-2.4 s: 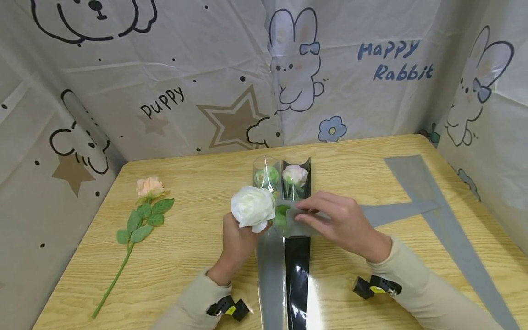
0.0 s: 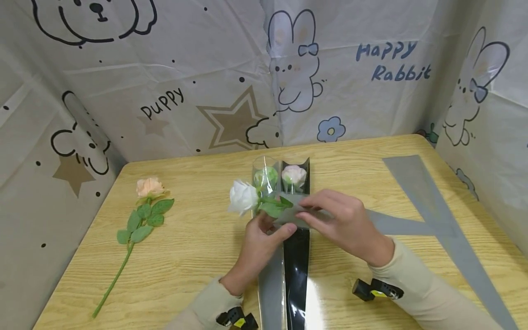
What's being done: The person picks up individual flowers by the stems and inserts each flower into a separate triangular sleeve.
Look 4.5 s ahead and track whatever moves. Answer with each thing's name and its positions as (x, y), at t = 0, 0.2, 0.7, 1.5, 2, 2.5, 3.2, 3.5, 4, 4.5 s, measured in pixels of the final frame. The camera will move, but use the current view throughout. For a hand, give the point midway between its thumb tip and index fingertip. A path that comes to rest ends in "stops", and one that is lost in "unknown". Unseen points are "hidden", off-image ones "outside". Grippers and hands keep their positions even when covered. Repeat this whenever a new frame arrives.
white rose: (252, 200) (249, 205) (261, 212) (270, 198) (273, 194) (276, 202) (283, 207) (286, 210) stops
gray triangular sleeve: (373, 221) (369, 218) (343, 238) (336, 217) (340, 215) (338, 221) (385, 220) (382, 216) (386, 222) (387, 221)
left hand: (284, 210) (283, 212) (291, 223) (285, 222) (248, 193) (258, 200) (267, 207) (270, 209) stops
right hand: (292, 210) (289, 215) (301, 193) (309, 194) (312, 190) (307, 194) (303, 197) (302, 198) stops

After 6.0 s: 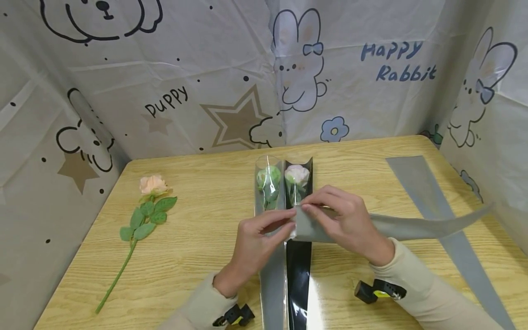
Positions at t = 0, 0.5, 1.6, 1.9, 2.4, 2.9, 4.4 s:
white rose: (294, 226) hidden hidden (299, 212) (302, 201) (296, 193) (290, 180)
gray triangular sleeve: (381, 225) (381, 228) (385, 225) (389, 224) (393, 219) (384, 221) (335, 259)
left hand: (288, 218) (290, 218) (291, 218) (288, 215) (286, 216) (303, 219) (278, 189)
right hand: (296, 206) (294, 206) (301, 202) (304, 199) (306, 191) (296, 193) (304, 197)

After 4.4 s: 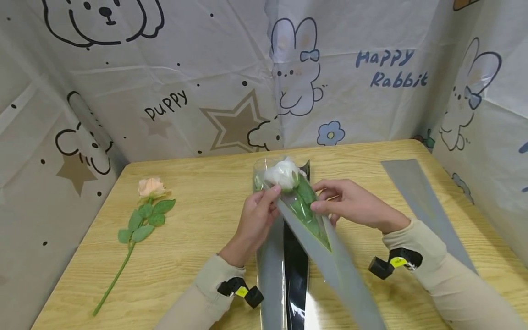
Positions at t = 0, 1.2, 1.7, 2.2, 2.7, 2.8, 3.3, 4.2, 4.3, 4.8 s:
white rose: (289, 181) (317, 167) stops
gray triangular sleeve: (332, 257) (319, 234) stops
gray triangular sleeve: (441, 222) (441, 222) (441, 222) (389, 166) (396, 167) (395, 168) (384, 162) (328, 180) (321, 181) (315, 200)
right hand: (302, 198) (321, 184) (330, 182) (384, 166) (390, 176) (389, 176) (377, 165) (319, 179) (315, 183) (298, 200)

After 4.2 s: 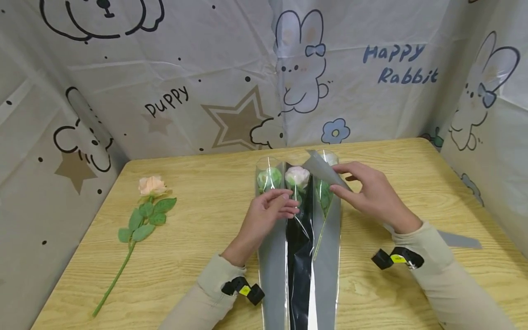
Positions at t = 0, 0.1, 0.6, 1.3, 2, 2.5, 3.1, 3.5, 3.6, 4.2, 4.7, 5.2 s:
gray triangular sleeve: (340, 184) (334, 185) (328, 207) (368, 213) (368, 217) (367, 217) (366, 218) (366, 218) (366, 218) (368, 219) (373, 227) (370, 224)
left hand: (285, 193) (283, 193) (277, 188) (278, 201) (281, 207) (287, 213) stops
right hand: (324, 179) (320, 183) (302, 201) (294, 219) (289, 218) (284, 215) (286, 215) (287, 214) (288, 214) (290, 212) (285, 219) (282, 219)

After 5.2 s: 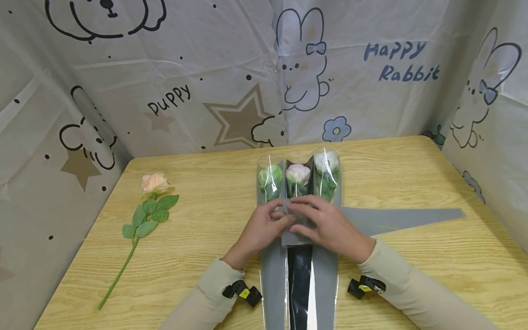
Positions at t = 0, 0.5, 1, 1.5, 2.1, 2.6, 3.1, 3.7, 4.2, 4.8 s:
gray triangular sleeve: (369, 221) (368, 214) (359, 207) (354, 206) (355, 207) (366, 213) stops
left hand: (287, 210) (285, 207) (286, 210) (290, 209) (288, 211) (289, 208) (256, 187) (206, 170) (173, 173) (156, 189)
right hand: (283, 216) (287, 212) (285, 215) (282, 219) (285, 217) (290, 211) stops

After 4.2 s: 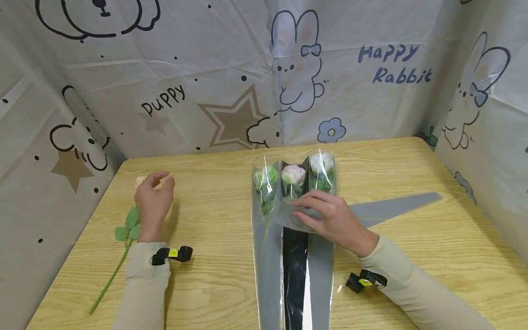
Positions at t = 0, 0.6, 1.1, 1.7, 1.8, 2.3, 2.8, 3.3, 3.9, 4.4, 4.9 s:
gray triangular sleeve: (363, 214) (363, 214) (364, 214) (364, 215) (364, 214) (364, 215) (364, 215) (365, 215) (369, 213) (371, 212) (374, 217)
peach rose: (134, 225) (139, 219) (139, 219) (143, 214) (143, 208) (157, 191) (168, 184) (168, 167) (163, 164) (178, 168) (211, 172)
left hand: (167, 174) (150, 190) (146, 198) (148, 189) (150, 184) (164, 171) (173, 170) (158, 154) (136, 151) (155, 153) (188, 160)
right hand: (287, 209) (287, 210) (287, 212) (287, 212) (287, 212) (287, 212) (288, 211) (289, 210) (293, 204) (294, 201) (295, 200)

